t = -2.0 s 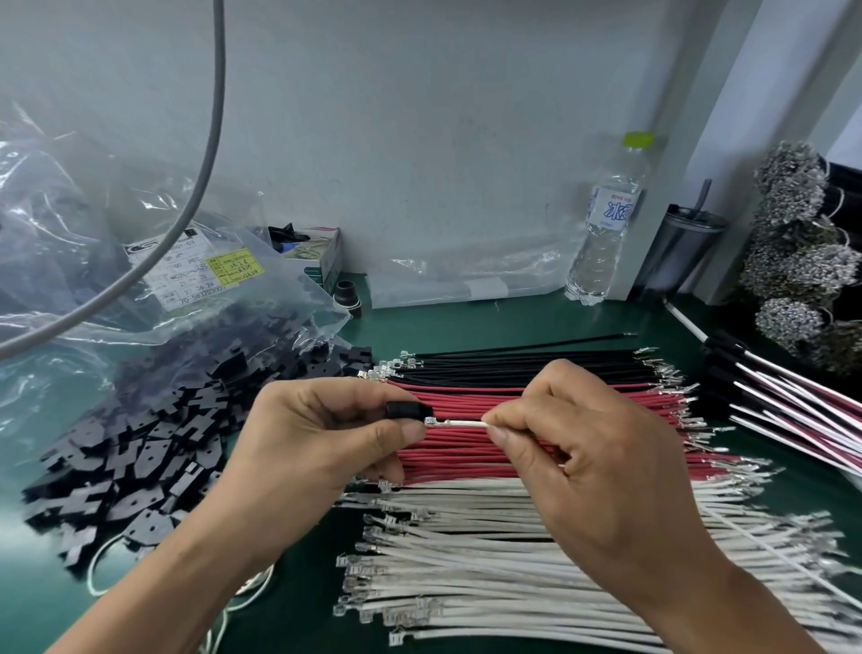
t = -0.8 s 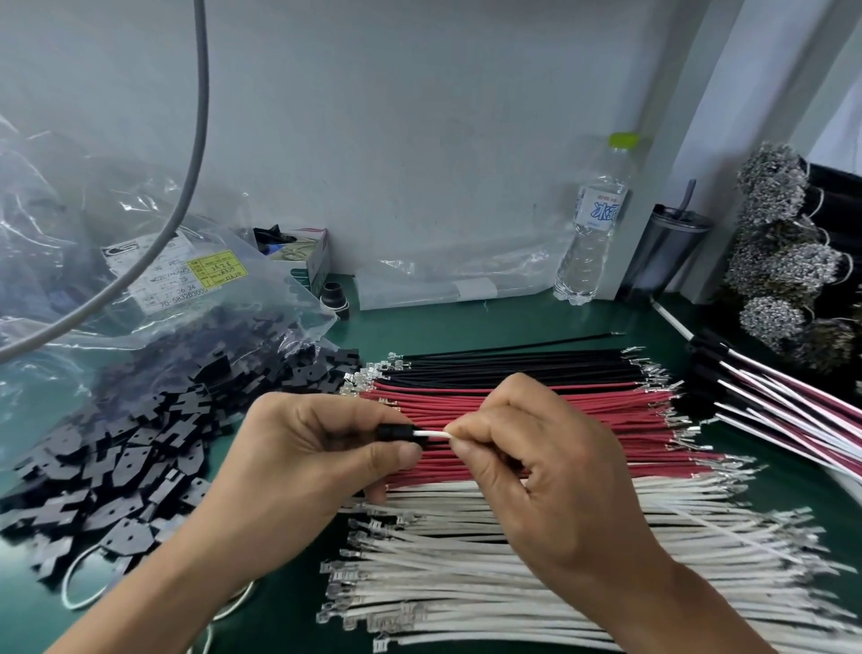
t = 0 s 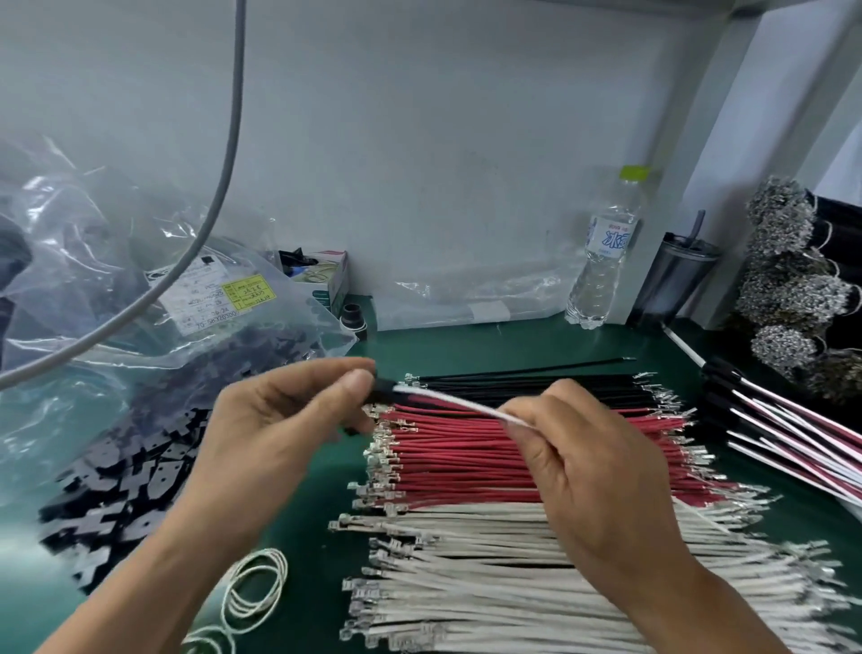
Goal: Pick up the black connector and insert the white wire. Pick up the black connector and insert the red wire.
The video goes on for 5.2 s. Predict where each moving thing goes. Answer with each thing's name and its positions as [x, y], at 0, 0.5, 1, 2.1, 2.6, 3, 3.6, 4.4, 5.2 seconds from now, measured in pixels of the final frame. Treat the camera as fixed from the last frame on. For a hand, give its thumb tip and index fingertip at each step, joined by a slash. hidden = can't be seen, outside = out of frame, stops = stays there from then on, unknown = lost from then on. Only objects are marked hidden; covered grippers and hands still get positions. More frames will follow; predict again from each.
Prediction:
black connector with wires: [381, 391] [699, 253] hidden hidden hidden hidden hidden hidden hidden
white wire: [485, 409] [806, 287] hidden hidden hidden hidden hidden hidden hidden
black connector: hidden hidden hidden [378, 410] [401, 431] [412, 448] [410, 449] [372, 402] [399, 413]
black wire: hidden hidden hidden [447, 390] [619, 454] [597, 466] [597, 469] [554, 409] [596, 415]
left hand: [357, 386]/[370, 368] [320, 446]/[334, 404] [330, 423]/[326, 419] [389, 423]/[400, 402] [414, 444]/[420, 419] [413, 461]/[431, 441] [414, 464]/[432, 445] [375, 413]/[375, 390] [384, 414]/[396, 402]
right hand: [515, 415]/[501, 410] [836, 309]/[818, 314] [649, 369]/[636, 360] [498, 382]/[474, 368] [478, 419]/[461, 404] [451, 437]/[441, 432] [454, 437]/[453, 440] [459, 439]/[449, 439] [468, 416]/[458, 412]

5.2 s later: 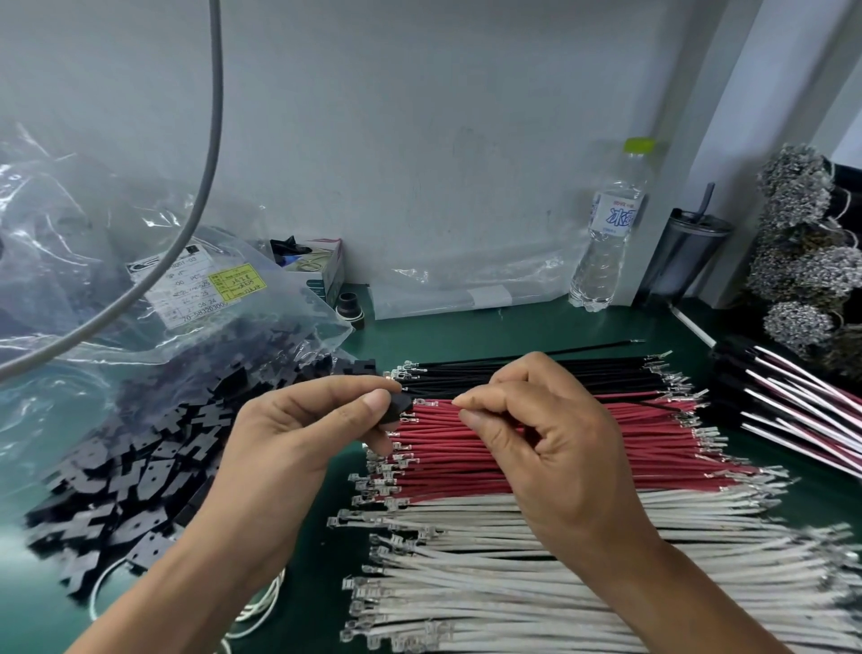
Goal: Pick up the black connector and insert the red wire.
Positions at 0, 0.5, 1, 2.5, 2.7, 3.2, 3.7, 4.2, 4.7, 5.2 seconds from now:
black connector: [396, 405] [395, 413] [404, 429] [409, 435] [393, 424] [383, 420] [387, 421] [398, 425] [404, 437] [403, 437]
black wire: [606, 401] [639, 423] [629, 434] [647, 461] [663, 456] [599, 447] [467, 428] hidden hidden hidden
red wire: [442, 403] [652, 422] [646, 427] [445, 443] [438, 432] [558, 426] hidden hidden hidden hidden
white wire: hidden hidden hidden hidden hidden [465, 512] [463, 459] [466, 434] [462, 443] [455, 442]
left hand: [379, 405]/[393, 393] [382, 414]/[396, 399] [391, 425]/[409, 408] [426, 453]/[433, 423] [418, 442]/[420, 407] [401, 442]/[401, 403] [401, 445]/[405, 404] [415, 452]/[417, 409] [421, 465]/[428, 423] [422, 469]/[426, 429]
right hand: [470, 406]/[459, 401] [496, 401]/[480, 410] [471, 416]/[471, 432] [454, 423]/[462, 435] [447, 468]/[460, 466] [468, 519]/[458, 493] [484, 480]/[482, 476] [483, 442]/[480, 444] [483, 441]/[481, 442] [478, 442]/[471, 444]

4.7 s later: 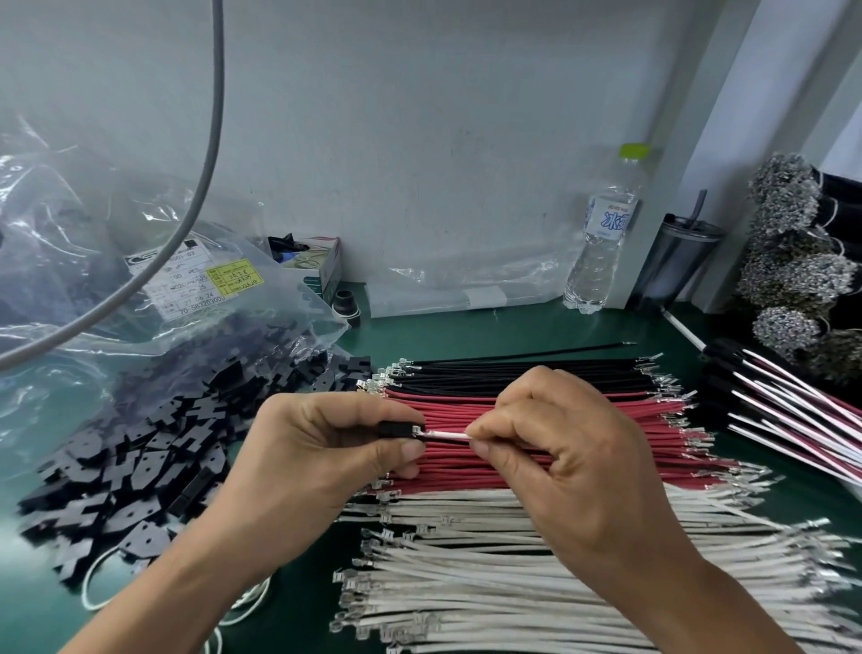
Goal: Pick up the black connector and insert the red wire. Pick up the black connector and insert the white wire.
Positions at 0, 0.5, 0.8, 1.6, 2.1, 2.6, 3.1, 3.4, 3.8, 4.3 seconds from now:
black connector: [397, 430] [396, 431] [402, 432] [374, 397] hidden hidden hidden hidden hidden hidden
white wire: [454, 437] [447, 436] [442, 440] [492, 412] hidden hidden hidden hidden hidden hidden
black connector: hidden hidden hidden hidden hidden hidden hidden [305, 379] [369, 401] [390, 420]
black wire: [523, 353] [523, 353] [523, 353] [523, 353] [523, 353] [523, 353] [570, 358] [588, 340] [460, 377] [460, 415]
left hand: [413, 458]/[421, 418] [414, 462]/[418, 423] [422, 462]/[428, 424] [396, 422]/[391, 383] [307, 391]/[320, 372] [328, 416]/[335, 417] [327, 403]/[318, 407] [307, 389]/[307, 377] [387, 416]/[394, 389] [414, 442]/[419, 408]
right hand: [475, 435]/[472, 437] [469, 437]/[462, 439] [460, 444]/[456, 444] [479, 410]/[479, 389] unknown

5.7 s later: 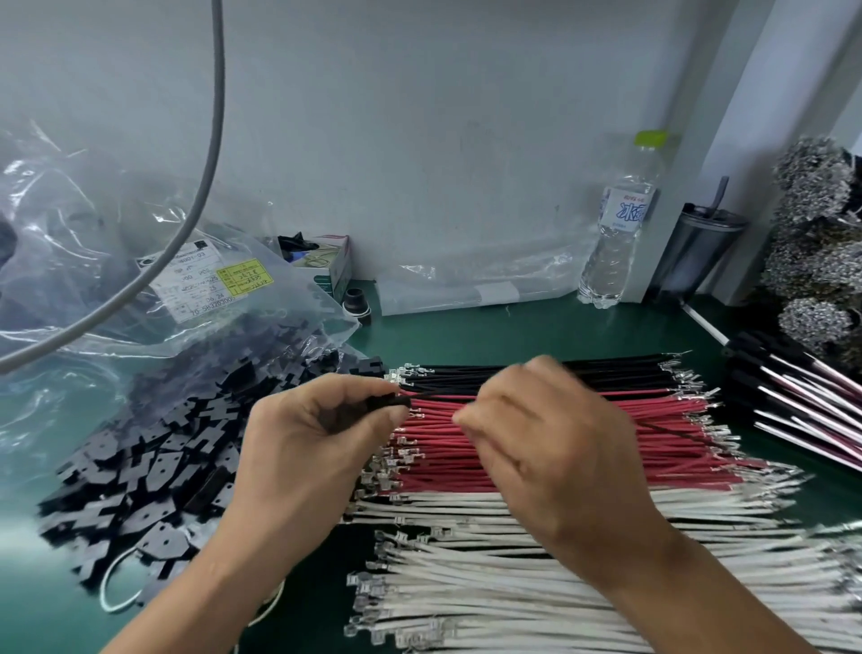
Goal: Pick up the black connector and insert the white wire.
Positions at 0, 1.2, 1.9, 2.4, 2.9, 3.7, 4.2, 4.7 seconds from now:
black connector: [389, 402] [400, 396] [408, 416] [403, 414] [412, 423] [421, 436] [400, 414] [411, 414]
black wire: [451, 402] hidden [657, 441] [650, 440] hidden hidden [533, 424] [644, 443]
red wire: hidden [444, 397] [455, 418] [442, 422] [445, 426] [455, 451] [554, 402] [605, 392]
white wire: hidden hidden hidden hidden hidden hidden [486, 518] [462, 425]
left hand: [403, 417]/[400, 394] [383, 382]/[401, 386] [403, 411]/[408, 407] [394, 403]/[408, 407] [408, 415]/[415, 409] [439, 457]/[443, 434] [417, 433]/[417, 408] [423, 441]/[427, 409]
right hand: [476, 416]/[474, 422] [495, 409]/[471, 388] [495, 416]/[470, 408] [472, 420]/[451, 413] [469, 421]/[452, 418] [467, 444]/[470, 456] [480, 497]/[485, 502] [479, 416]/[472, 433]

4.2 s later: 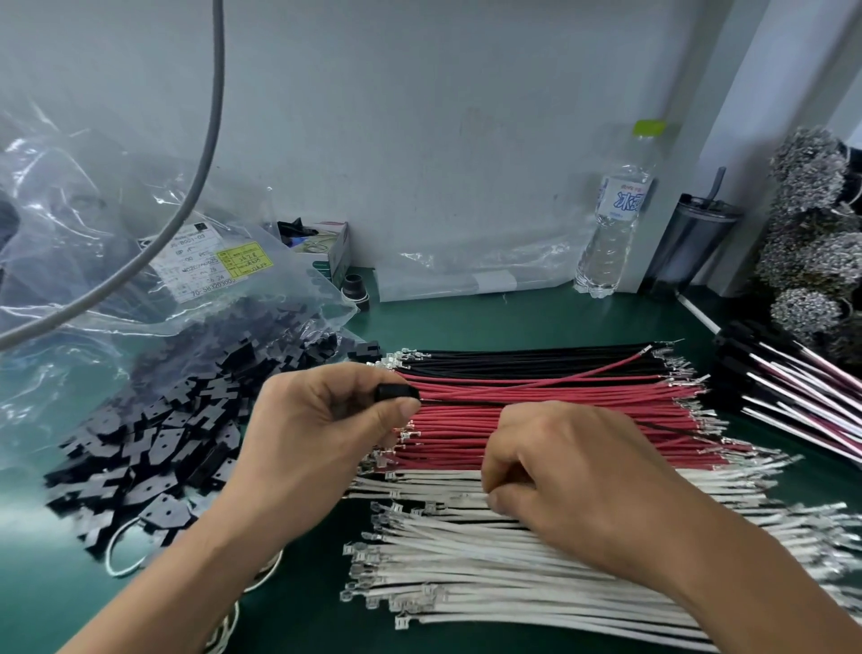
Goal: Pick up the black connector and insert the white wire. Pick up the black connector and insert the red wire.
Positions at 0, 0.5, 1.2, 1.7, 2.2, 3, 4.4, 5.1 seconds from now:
black connector: [396, 392] [407, 392] [411, 396] [410, 392] [409, 392] [411, 405] hidden hidden
black wire: [525, 403] [631, 420] hidden hidden hidden hidden hidden hidden
red wire: [545, 382] [595, 371] [622, 379] [621, 379] [624, 378] hidden hidden hidden
white wire: [478, 494] [456, 404] [459, 405] [459, 404] [460, 403] [448, 407] hidden hidden
left hand: [412, 410]/[413, 386] [418, 417]/[422, 387] [425, 418]/[430, 392] [420, 415]/[425, 393] [420, 415]/[424, 398] [429, 416]/[431, 417] [227, 417]/[206, 407] [271, 395]/[260, 396]
right hand: [472, 473]/[478, 478] [473, 395]/[465, 411] [483, 392]/[466, 394] [482, 395]/[472, 395] [484, 393]/[473, 398] [464, 395]/[470, 412] [830, 352]/[820, 330] [454, 357]/[450, 354]

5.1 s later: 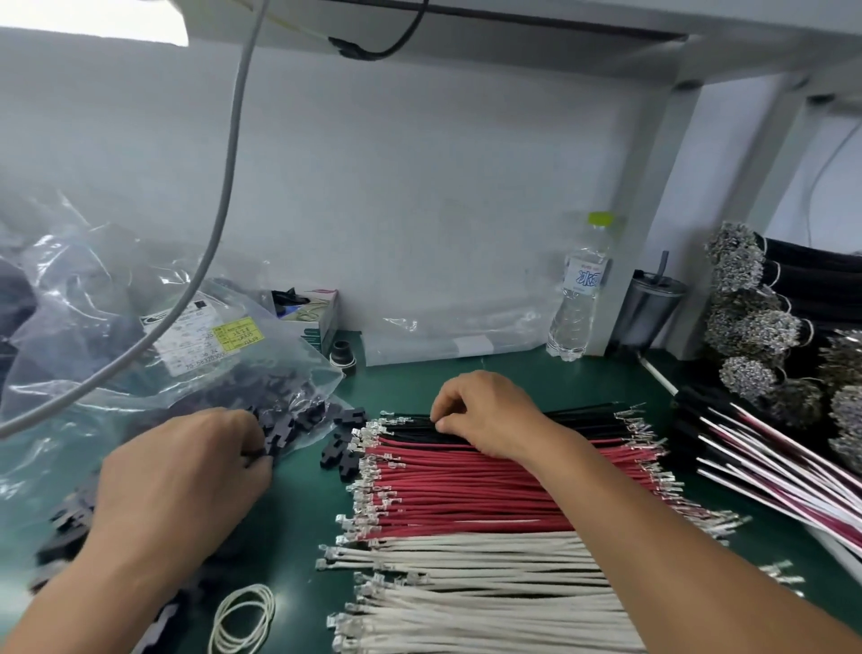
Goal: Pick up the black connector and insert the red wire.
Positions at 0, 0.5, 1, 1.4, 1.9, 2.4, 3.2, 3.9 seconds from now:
black connector: [253, 456] [320, 440] [373, 461] [381, 468] [383, 479] [384, 474] [360, 443] [385, 447]
black wire: [545, 415] [508, 385] [441, 443] [439, 467] [431, 472] [420, 470] [533, 449] [565, 460]
red wire: hidden hidden hidden hidden hidden hidden [411, 500] [419, 453]
left hand: [261, 463]/[250, 464] [334, 458]/[348, 426] [385, 486]/[386, 444] [399, 492]/[397, 454] [398, 502]/[402, 464] [398, 497]/[399, 461] [373, 452]/[366, 433] [372, 454]/[379, 435]
right hand: [435, 421]/[431, 418] [467, 385]/[442, 381] [472, 445]/[450, 439] [457, 462]/[438, 461] [448, 463]/[431, 467] [433, 460]/[432, 467] [415, 501]/[418, 497] [448, 449]/[430, 446]

